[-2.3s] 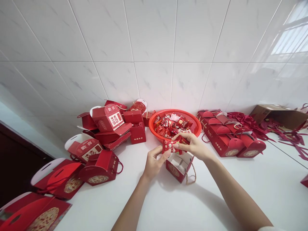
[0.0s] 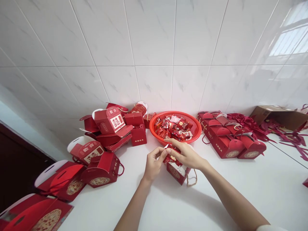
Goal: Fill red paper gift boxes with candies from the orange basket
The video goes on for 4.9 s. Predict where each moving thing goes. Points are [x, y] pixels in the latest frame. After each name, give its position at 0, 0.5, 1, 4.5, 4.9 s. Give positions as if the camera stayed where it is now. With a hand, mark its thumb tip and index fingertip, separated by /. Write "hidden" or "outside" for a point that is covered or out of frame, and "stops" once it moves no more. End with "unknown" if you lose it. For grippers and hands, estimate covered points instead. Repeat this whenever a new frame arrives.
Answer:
red gift box with gold rope handles: [179, 171] [179, 171] [179, 171] [187, 169] [187, 169]
handful of red-wrapped candies: [171, 155] [171, 153] [180, 152] [187, 170] [187, 170]
left hand: [168, 150]/[169, 155] [164, 147]/[165, 153] [169, 154]/[171, 153] [169, 164]/[174, 156] [170, 164]/[174, 156]
right hand: [167, 149]/[162, 142] [170, 152]/[166, 145] [178, 151]/[177, 149] unknown

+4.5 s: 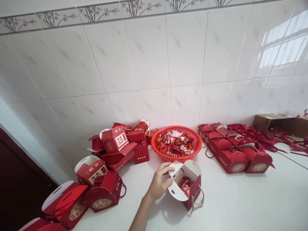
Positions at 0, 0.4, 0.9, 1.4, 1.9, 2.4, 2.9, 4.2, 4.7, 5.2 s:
red gift box with gold rope handles: [187, 185] [187, 185] [187, 184] [187, 184] [189, 188] [188, 187] [188, 187] [190, 192] [248, 192] [247, 175]
left hand: [171, 181]/[175, 172] [172, 181]/[175, 172] [172, 180]/[176, 171] [176, 182]/[179, 172] [185, 194]/[188, 181] [187, 184]/[184, 166] [185, 184]/[187, 174] [188, 198]/[193, 176] [177, 180]/[181, 175] [175, 176]/[178, 176]

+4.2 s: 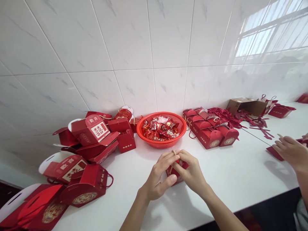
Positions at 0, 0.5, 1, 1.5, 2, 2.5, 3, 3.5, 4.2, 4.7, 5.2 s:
red gift box with gold rope handles: [177, 171] [223, 162] [222, 149] [222, 149] [221, 151] [223, 153] stops
red gift box with dark red cord handles: [87, 186] [87, 186] [87, 186] [87, 186] [91, 181] [126, 175] [165, 173] [168, 169] [165, 172] [166, 164] [166, 164]
left hand: [176, 176]/[180, 156] [164, 163]/[168, 158] [163, 160]/[166, 159] [161, 158]/[164, 158] [102, 166]/[102, 161] [112, 181]/[117, 181] [159, 173]/[160, 186] [164, 177]/[168, 167] [162, 173]/[155, 155] [157, 156]/[155, 148] [148, 153]/[150, 152]
right hand: [172, 160]/[174, 168] [228, 138]/[226, 143] [225, 132]/[224, 137] [225, 133]/[224, 137] [226, 138]/[226, 141] [201, 148]/[199, 149] [168, 167]/[171, 180] [175, 172]/[169, 154] [175, 182]/[170, 156] [170, 136]/[167, 134] [165, 143]/[160, 136]

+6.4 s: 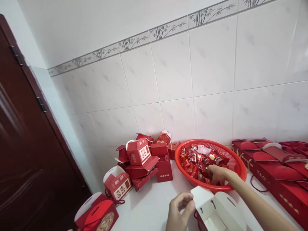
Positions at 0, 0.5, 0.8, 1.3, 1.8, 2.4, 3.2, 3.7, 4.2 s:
left hand: [193, 200]/[194, 198] [198, 205]/[198, 203] [193, 200]/[191, 196] [194, 199]/[192, 196] [193, 199]/[192, 196] [194, 201]/[194, 197] [194, 202]/[196, 199] [191, 194]/[190, 191] [196, 184]/[194, 179]
right hand: [215, 185]/[212, 178] [213, 182]/[212, 178] [211, 179]/[211, 175] [203, 165]/[206, 166] [200, 156]/[211, 162] [208, 160]/[207, 160] [210, 171]/[213, 167] [204, 157]/[208, 162] [198, 179]/[199, 176]

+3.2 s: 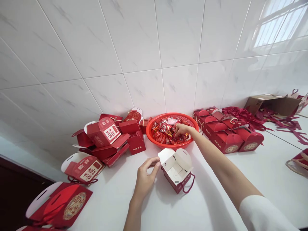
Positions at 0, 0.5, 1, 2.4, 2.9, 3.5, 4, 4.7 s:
handful of red and dark wrapped candies: hidden hidden [158, 152] [160, 160] [154, 158] [155, 156] stops
left hand: [159, 163]/[161, 160] [156, 158]/[156, 157] [159, 150]/[159, 147] [156, 155]/[158, 167] [150, 155]/[155, 160] [150, 156]/[154, 151] [156, 154]/[154, 149] [157, 154]/[152, 149]
right hand: [175, 138]/[177, 134] [168, 128]/[172, 131] [159, 145]/[162, 143] [153, 164]/[155, 161] [152, 153]/[155, 154] [159, 156]/[154, 144] [176, 125]/[174, 124] [177, 131]/[178, 131]

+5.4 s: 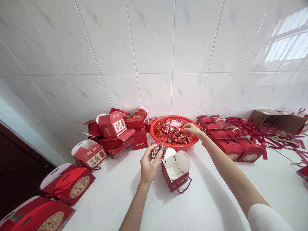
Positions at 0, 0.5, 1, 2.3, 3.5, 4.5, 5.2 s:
red gift box with dark red cord handles: [176, 171] [176, 171] [176, 171] [176, 171] [178, 177] [175, 173] [184, 175]
handful of red and dark wrapped candies: [158, 152] [158, 152] [157, 153] [171, 162] hidden hidden hidden
left hand: [161, 151]/[158, 145] [162, 151]/[158, 146] [160, 151]/[157, 145] [168, 160]/[168, 147] [177, 170]/[177, 160] [174, 166]/[174, 160] [169, 164]/[170, 154]
right hand: [181, 131]/[182, 131] [180, 137]/[182, 136] [180, 138]/[180, 135] [174, 159]/[177, 156] [186, 170]/[182, 165] [185, 180]/[188, 185] [200, 161]/[196, 153]

